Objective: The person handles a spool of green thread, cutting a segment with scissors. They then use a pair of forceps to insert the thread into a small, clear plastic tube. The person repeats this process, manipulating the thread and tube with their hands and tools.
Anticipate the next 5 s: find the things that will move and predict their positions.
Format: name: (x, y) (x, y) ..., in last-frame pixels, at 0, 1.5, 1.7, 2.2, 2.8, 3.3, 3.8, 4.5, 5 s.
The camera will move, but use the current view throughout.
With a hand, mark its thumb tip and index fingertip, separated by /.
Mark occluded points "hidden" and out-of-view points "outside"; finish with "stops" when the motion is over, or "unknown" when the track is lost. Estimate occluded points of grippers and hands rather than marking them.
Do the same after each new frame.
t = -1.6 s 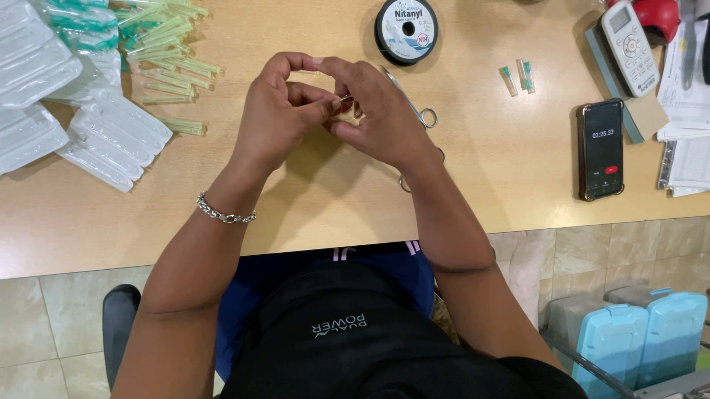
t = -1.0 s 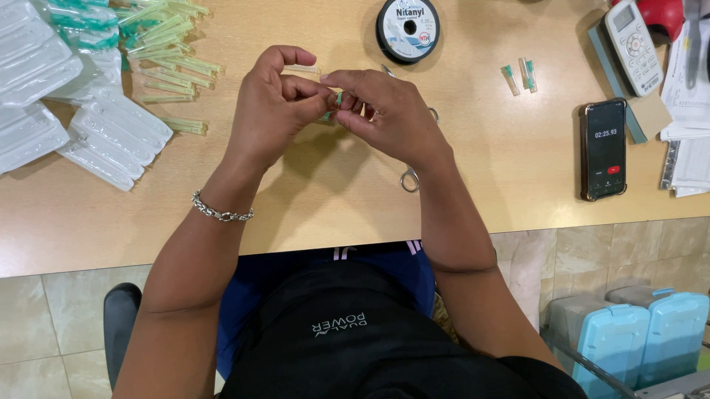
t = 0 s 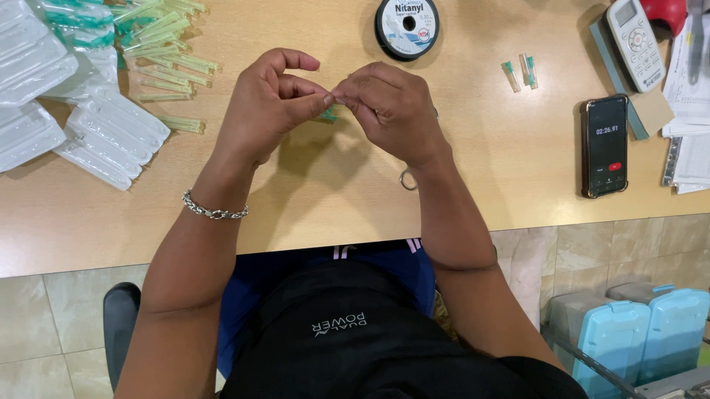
thin needle with green thread: (333, 96) (324, 96) (323, 96) (322, 90) (326, 91) (321, 95) (321, 95) (319, 93) (320, 85)
left hand: (331, 99)/(316, 69) (320, 93)/(302, 62) (321, 91)/(303, 64) (316, 87)/(299, 61) (316, 95)/(306, 68) (315, 96)/(303, 67) (315, 92)/(303, 69) (317, 97)/(302, 70) (316, 86)/(299, 61)
right hand: (340, 91)/(335, 93) (329, 89)/(339, 108) (322, 104)/(330, 88) (325, 110)/(320, 88) (328, 99)/(325, 80) (325, 115)/(313, 85) (324, 101)/(318, 83) (323, 99)/(319, 89) (324, 108)/(317, 72)

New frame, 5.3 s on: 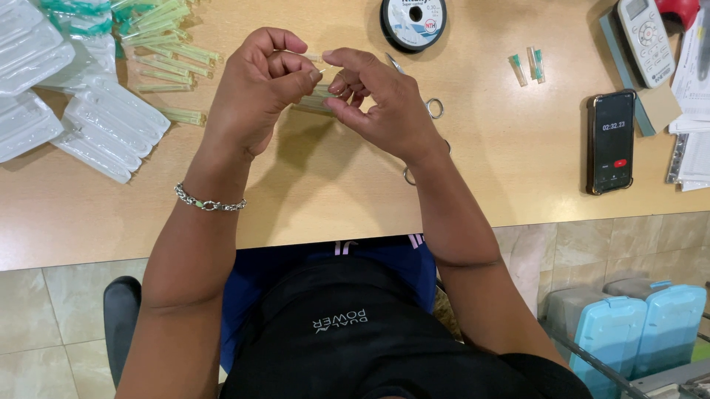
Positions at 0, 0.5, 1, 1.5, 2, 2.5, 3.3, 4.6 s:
thin needle with green thread: (323, 72) (330, 80) (331, 76) (334, 79) (344, 64) (340, 71) (338, 71) (333, 70)
left hand: (316, 75)/(302, 50) (323, 84)/(314, 57) (323, 78)/(307, 56) (330, 80)/(315, 59) (340, 78)/(337, 72) (339, 78)/(336, 78) (335, 74)/(334, 71) (331, 71)/(330, 73)
right hand: (329, 102)/(327, 58) (330, 96)/(345, 68) (328, 102)/(335, 53) (338, 78)/(337, 78) (359, 64)/(357, 71) (351, 68)/(349, 76) (351, 70)/(347, 76) (338, 75)/(337, 64)

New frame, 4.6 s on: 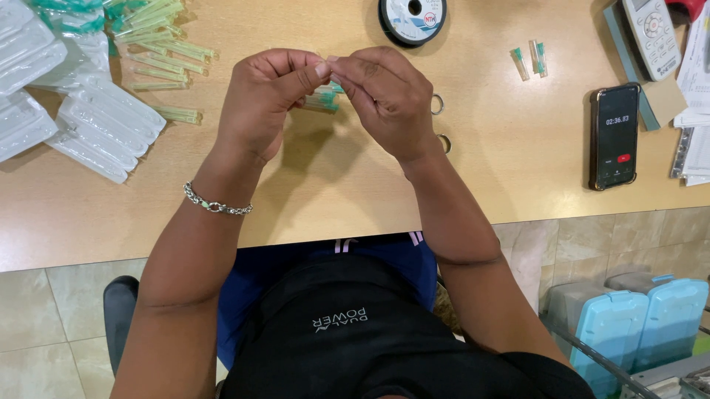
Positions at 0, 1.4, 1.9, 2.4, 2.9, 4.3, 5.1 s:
clear yellowish plastic tube: hidden (321, 56) (328, 58) (330, 62) (331, 62) (340, 67) (340, 72)
thin needle with green thread: (330, 65) (342, 58) (342, 58) (340, 62) (337, 62) hidden hidden
left hand: (328, 67)/(326, 69) (319, 52)/(321, 54) (321, 56)/(325, 55) (328, 63)/(328, 58) (326, 62)/(330, 60) (330, 70)/(346, 66) (336, 70)/(337, 82)
right hand: (335, 71)/(332, 60) (358, 55)/(353, 60) (355, 54)/(352, 57) (355, 56)/(350, 56) (342, 66)/(340, 51) (346, 72)/(347, 51) (349, 72)/(352, 67)

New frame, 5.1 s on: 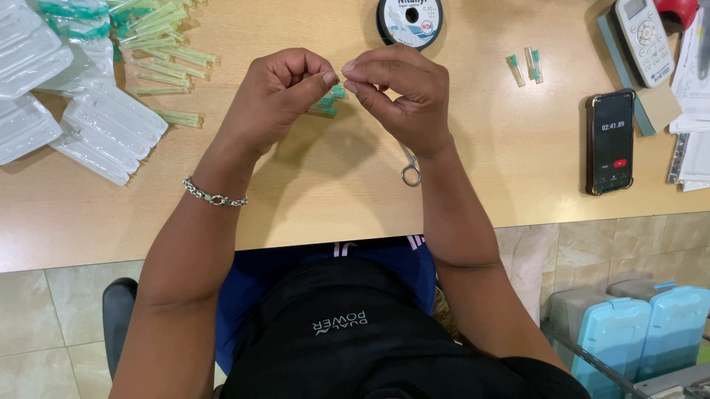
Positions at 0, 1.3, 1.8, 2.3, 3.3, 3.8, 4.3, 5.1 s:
clear yellowish plastic tube: (337, 78) (339, 81) (334, 75) (336, 75) (332, 87) stops
left hand: (333, 76)/(334, 87) (336, 83)/(339, 89) (329, 79)/(342, 68) (334, 83)/(345, 68) (331, 86)/(340, 88) (328, 94)/(330, 98) (332, 98)/(334, 102) (333, 92)/(336, 97)
right hand: (346, 78)/(348, 73) (348, 77)/(362, 89) (355, 67)/(349, 75) (361, 67)/(355, 75) (340, 84)/(337, 83) (330, 106)/(333, 73) (336, 104)/(336, 86) (332, 94)/(337, 88)

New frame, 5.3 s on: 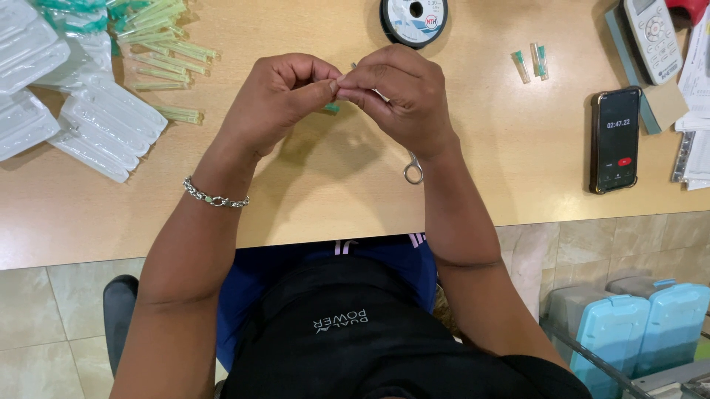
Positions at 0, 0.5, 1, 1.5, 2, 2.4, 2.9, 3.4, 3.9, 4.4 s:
clear yellowish plastic tube: (337, 83) (344, 76) (342, 71) (337, 75) (337, 52) outside outside hidden hidden hidden
left hand: (338, 85)/(346, 88) (337, 87)/(346, 70) (338, 86)/(343, 64) (334, 84)/(336, 50) (286, 45)/(309, 47) (207, 24)/(244, 57) (184, 0)/(231, 40) (301, 54)/(303, 48) (313, 72)/(317, 62) (317, 67)/(311, 61)
right hand: (335, 87)/(343, 83) (342, 76)/(357, 68) (340, 70)/(346, 61) (338, 69)/(344, 63) (357, 57)/(362, 48) outside outside (350, 60)/(347, 48) (341, 67)/(339, 60) (403, 40)/outside

